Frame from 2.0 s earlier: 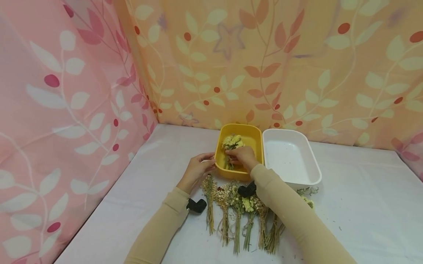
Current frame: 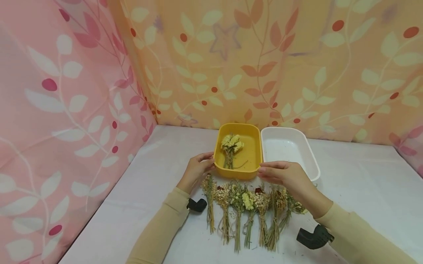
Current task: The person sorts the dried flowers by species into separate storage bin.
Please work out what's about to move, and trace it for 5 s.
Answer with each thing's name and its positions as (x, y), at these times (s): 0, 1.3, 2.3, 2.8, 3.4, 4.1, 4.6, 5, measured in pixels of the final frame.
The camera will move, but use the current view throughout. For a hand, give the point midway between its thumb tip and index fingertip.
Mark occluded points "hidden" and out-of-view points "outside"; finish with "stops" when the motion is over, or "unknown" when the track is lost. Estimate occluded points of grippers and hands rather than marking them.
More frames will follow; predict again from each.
yellow dried flower bunch with green sprigs: (290, 213) (290, 213) (290, 213) (290, 211) (296, 212) (290, 174) (271, 156) (253, 148)
right hand: (259, 168) (297, 202) (293, 217) (291, 214) (299, 214) (287, 181) (267, 161) (253, 149)

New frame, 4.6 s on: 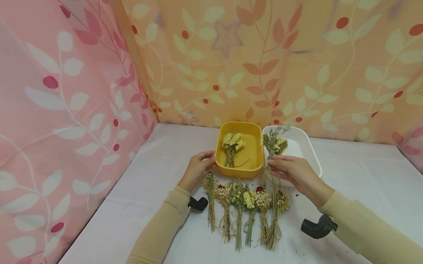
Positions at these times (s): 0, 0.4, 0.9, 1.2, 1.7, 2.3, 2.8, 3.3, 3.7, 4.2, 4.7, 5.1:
yellow dried flower bunch with green sprigs: (272, 155) (255, 147) (238, 143) (234, 143) (233, 148) (237, 149) (244, 150) stops
right hand: (268, 160) (255, 148) (238, 143) (234, 145) (233, 150) (238, 150) (242, 146) (255, 160) (269, 177) (286, 200) (286, 213) (281, 221)

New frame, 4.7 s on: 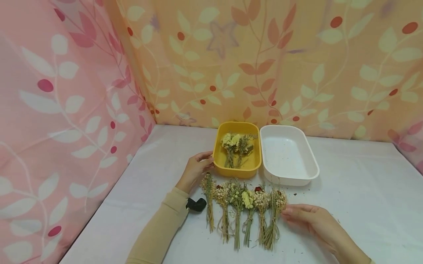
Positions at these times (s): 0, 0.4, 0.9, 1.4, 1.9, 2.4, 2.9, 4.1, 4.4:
dried rose bunch with cream flowers and grass: (274, 216) (274, 216) (274, 215) (275, 216) (276, 215) (277, 214) (283, 210) (286, 152) (283, 148)
right hand: (284, 212) (279, 221) (276, 220) (276, 219) (277, 219) (279, 220) (285, 214) (286, 155) (282, 149)

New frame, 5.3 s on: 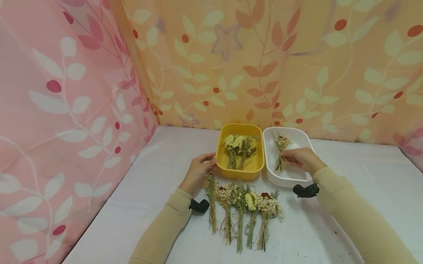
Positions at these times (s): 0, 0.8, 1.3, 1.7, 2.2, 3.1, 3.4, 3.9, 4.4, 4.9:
right hand: (281, 154) (279, 160) (287, 155) (289, 164) (282, 186) (278, 215) (275, 221) (269, 227) (266, 225) (267, 221)

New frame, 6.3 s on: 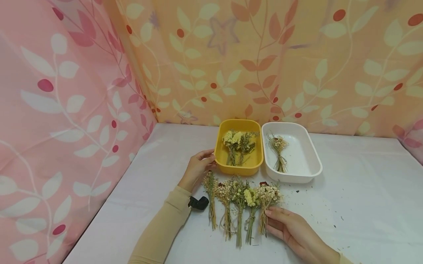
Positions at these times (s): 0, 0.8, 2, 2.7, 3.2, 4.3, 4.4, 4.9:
dried red rose bunch with white flowers: (265, 207) (270, 200) (296, 154) (284, 147) (281, 149) (283, 153) stops
right hand: (266, 211) (269, 205) (298, 158) (287, 148) (282, 150) (284, 155) (285, 155) (282, 157)

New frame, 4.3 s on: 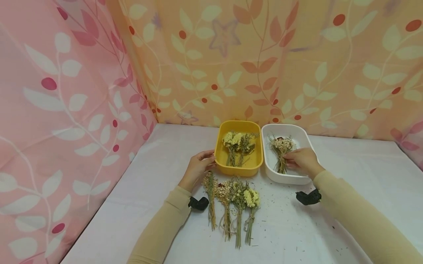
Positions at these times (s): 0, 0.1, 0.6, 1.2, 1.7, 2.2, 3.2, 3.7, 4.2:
right hand: (283, 156) (285, 157) (281, 159) (275, 175) (272, 192) (267, 207) (259, 216) (253, 215) (251, 214)

